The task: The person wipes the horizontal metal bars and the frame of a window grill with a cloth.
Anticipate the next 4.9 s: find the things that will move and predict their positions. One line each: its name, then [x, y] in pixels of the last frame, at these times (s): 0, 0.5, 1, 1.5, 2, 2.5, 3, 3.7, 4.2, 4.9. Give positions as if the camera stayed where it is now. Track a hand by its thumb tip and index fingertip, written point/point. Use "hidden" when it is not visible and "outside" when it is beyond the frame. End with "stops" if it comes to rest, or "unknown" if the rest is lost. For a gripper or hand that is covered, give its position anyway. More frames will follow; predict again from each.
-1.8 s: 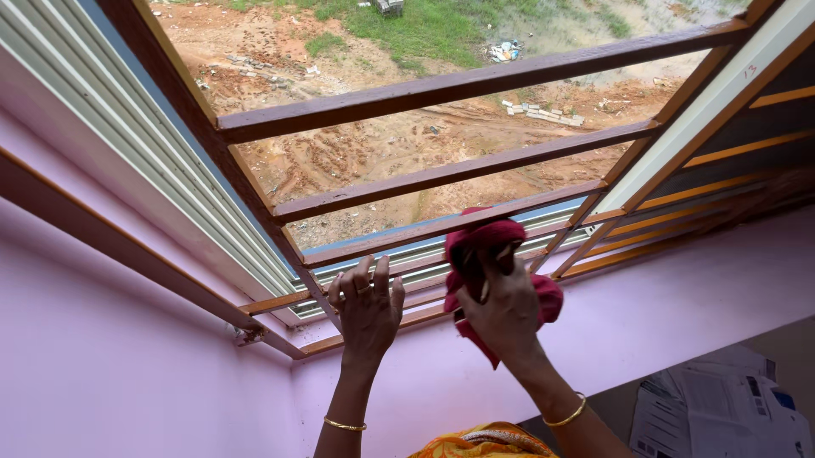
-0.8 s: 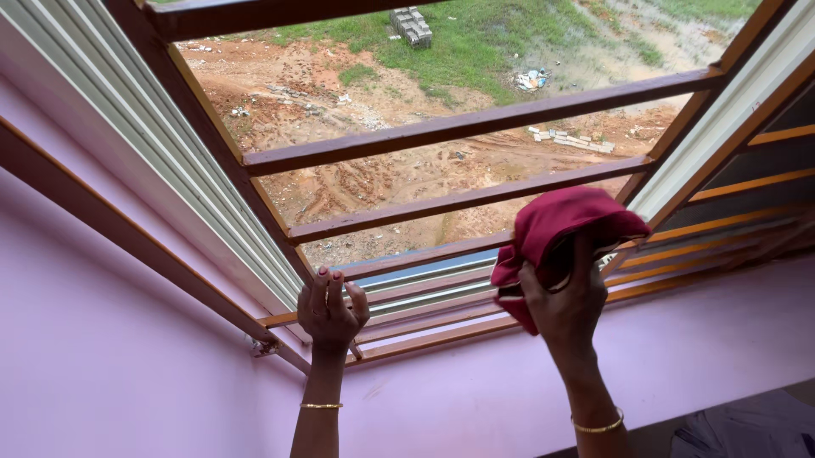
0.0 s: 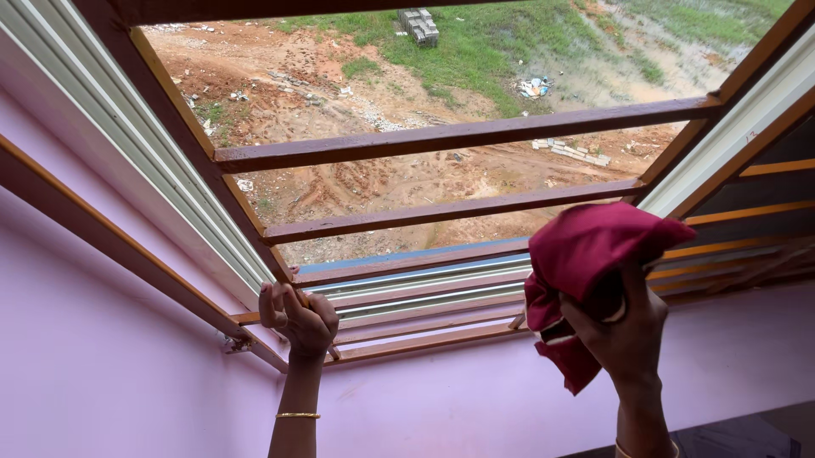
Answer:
dark red cloth: [593, 261] [344, 231] [619, 208] [372, 237] [186, 195] [251, 311] [593, 265] [567, 306] [604, 275] [522, 325]
left hand: [298, 296]/[285, 280] [295, 299]/[267, 278] [301, 299]/[274, 281] [314, 301]/[279, 282] [296, 312]/[276, 285] [291, 351]/[217, 332] [473, 267]/[456, 241] [459, 259]/[460, 249] [468, 256]/[471, 243] [426, 312]/[433, 293]
right hand: [567, 292]/[620, 243] [318, 294]/[339, 233] [559, 236]/[621, 200] [352, 293]/[368, 239] [204, 296]/[177, 212] [263, 363]/[250, 313] [556, 286]/[596, 265] [545, 323]/[559, 302] [568, 285]/[595, 269] [516, 340]/[533, 308]

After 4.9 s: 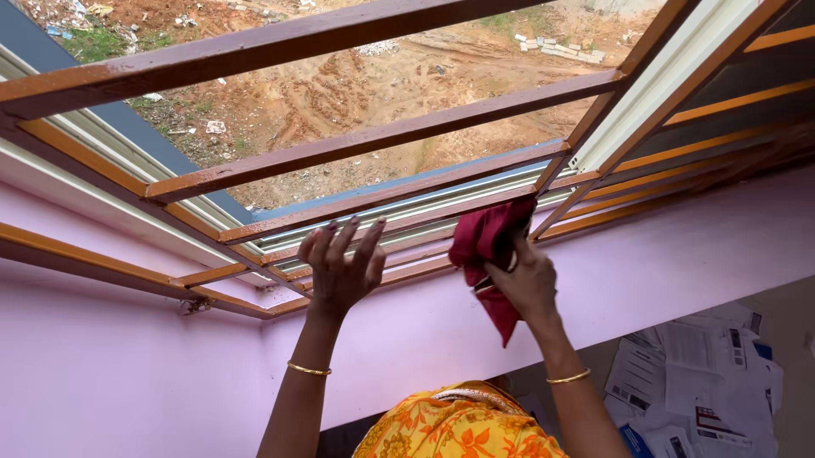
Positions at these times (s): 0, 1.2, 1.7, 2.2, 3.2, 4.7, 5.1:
dark red cloth: [490, 248] [408, 275] [458, 261] [631, 185] [537, 210] [594, 160] [730, 127]
left hand: [377, 240]/[379, 220] [332, 250]/[323, 243] [329, 245]/[325, 233] [517, 196]/[488, 194] [502, 179]/[491, 187] [492, 176]/[482, 182] [500, 175]/[491, 186]
right hand: [485, 263]/[502, 230] [403, 297]/[413, 270] [450, 277]/[464, 252] [611, 203]/[645, 181] [516, 236]/[538, 206] [581, 196]/[606, 169] [691, 147]/[727, 130]

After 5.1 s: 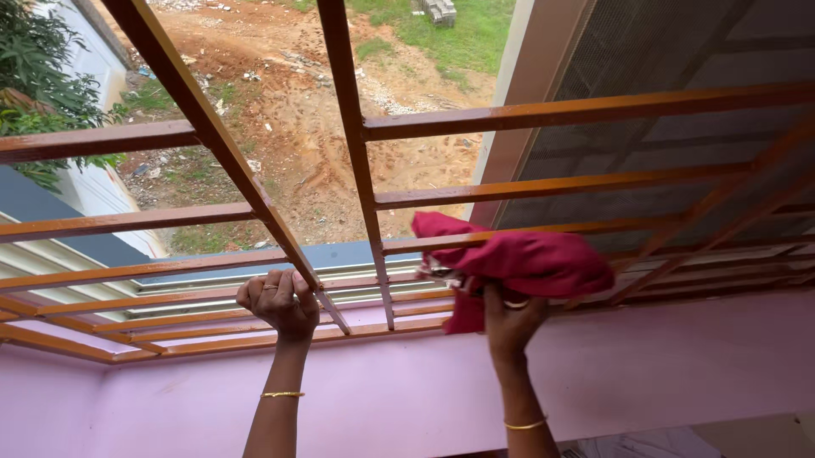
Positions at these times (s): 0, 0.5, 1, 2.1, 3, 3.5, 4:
dark red cloth: [520, 263] [629, 264] [413, 283] [516, 226] [580, 305] [413, 309] [576, 324]
left hand: [295, 272]/[298, 279] [289, 280]/[293, 288] [276, 278]/[285, 288] [277, 268]/[284, 274] [385, 283]/[332, 278] [369, 285]/[326, 273] [373, 303]/[338, 289]
right hand: [487, 275]/[517, 266] [589, 271]/[615, 262] [383, 308]/[404, 287] [492, 269]/[518, 236] [555, 311]/[565, 297] [402, 359]/[426, 320] [559, 338]/[579, 333]

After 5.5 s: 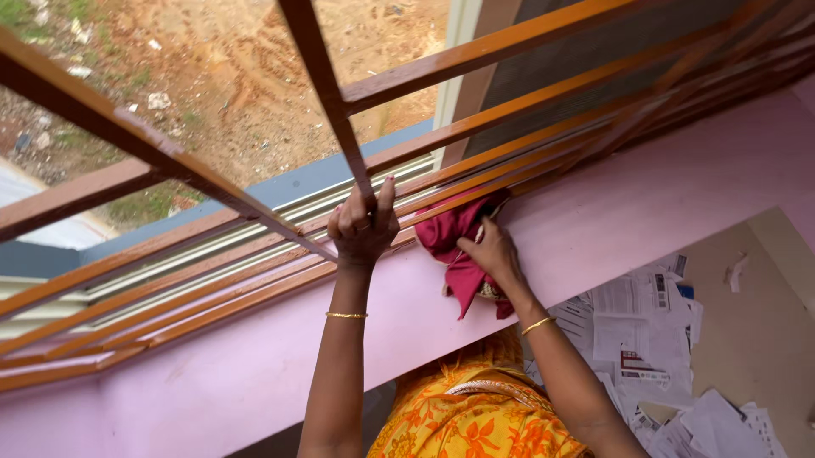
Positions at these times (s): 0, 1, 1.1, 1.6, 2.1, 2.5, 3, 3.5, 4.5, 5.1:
dark red cloth: [456, 235] [669, 169] [744, 134] [675, 96] outside [697, 104] [771, 41] [717, 68] outside outside
left hand: [380, 193]/[389, 177] [673, 96]/[645, 79] [679, 89]/[643, 88] [662, 61]/[638, 78] [641, 61]/[619, 73] [660, 45]/[637, 59] [656, 52]/[638, 62] [645, 62]/[624, 75] [696, 52]/[659, 47] [778, 72]/[739, 36]
right hand: [460, 241]/[477, 217] [679, 187]/[682, 143] [751, 151]/[780, 100] [654, 137]/[684, 104] outside [705, 130]/[716, 105] [786, 50]/[804, 31] [729, 97]/[752, 68] outside outside

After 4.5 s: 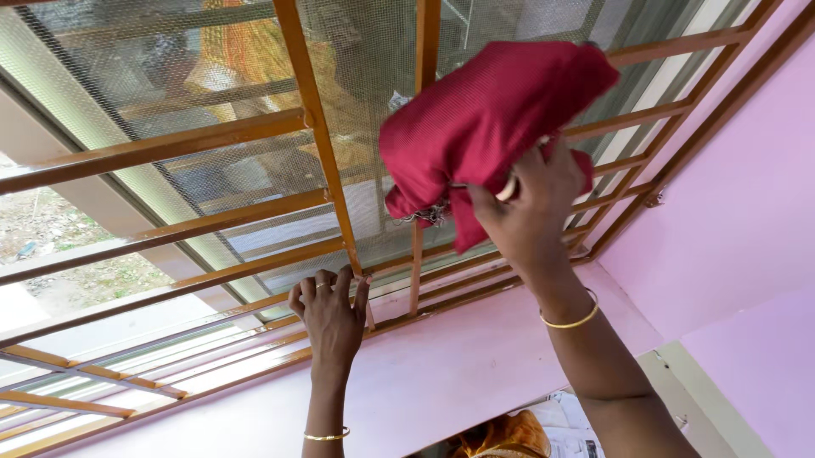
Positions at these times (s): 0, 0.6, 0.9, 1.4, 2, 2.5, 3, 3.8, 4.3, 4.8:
dark red cloth: [490, 125] [482, 259] [484, 286] [660, 209] outside outside [679, 166] [689, 166] outside outside
left hand: [368, 279]/[350, 269] [397, 313]/[361, 282] [404, 325]/[415, 288] [616, 208]/[590, 172] [575, 215]/[565, 192] [573, 214]/[554, 191] [563, 225]/[545, 192] [550, 230]/[538, 209] [550, 233]/[541, 211] [545, 227]/[537, 206]
right hand: [468, 180]/[495, 149] [474, 297]/[492, 274] [487, 358]/[490, 263] [629, 232]/[655, 212] [756, 121]/[807, 103] outside [652, 200]/[659, 183] [661, 210]/[667, 194] outside [802, 29]/outside

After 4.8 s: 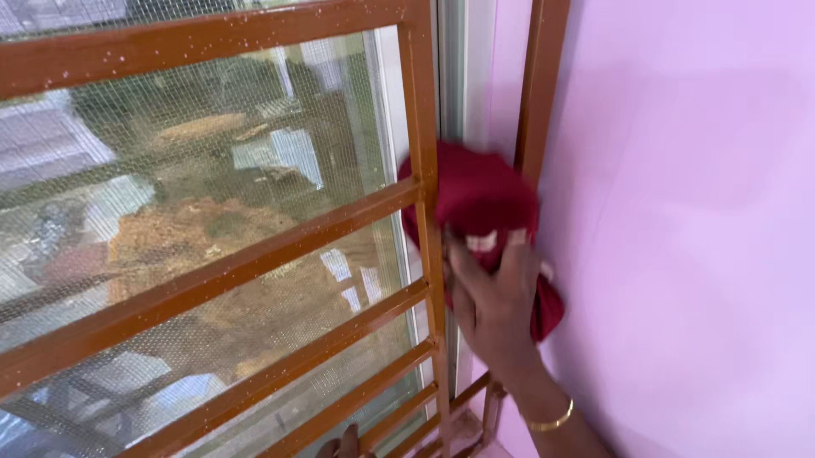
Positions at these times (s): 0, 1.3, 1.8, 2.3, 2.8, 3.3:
dark red cloth: [479, 210] [561, 449] [484, 456] outside outside outside
left hand: [370, 454]/[358, 429] [375, 456]/[362, 431] outside outside outside outside
right hand: [464, 274]/[451, 240] outside outside outside outside outside

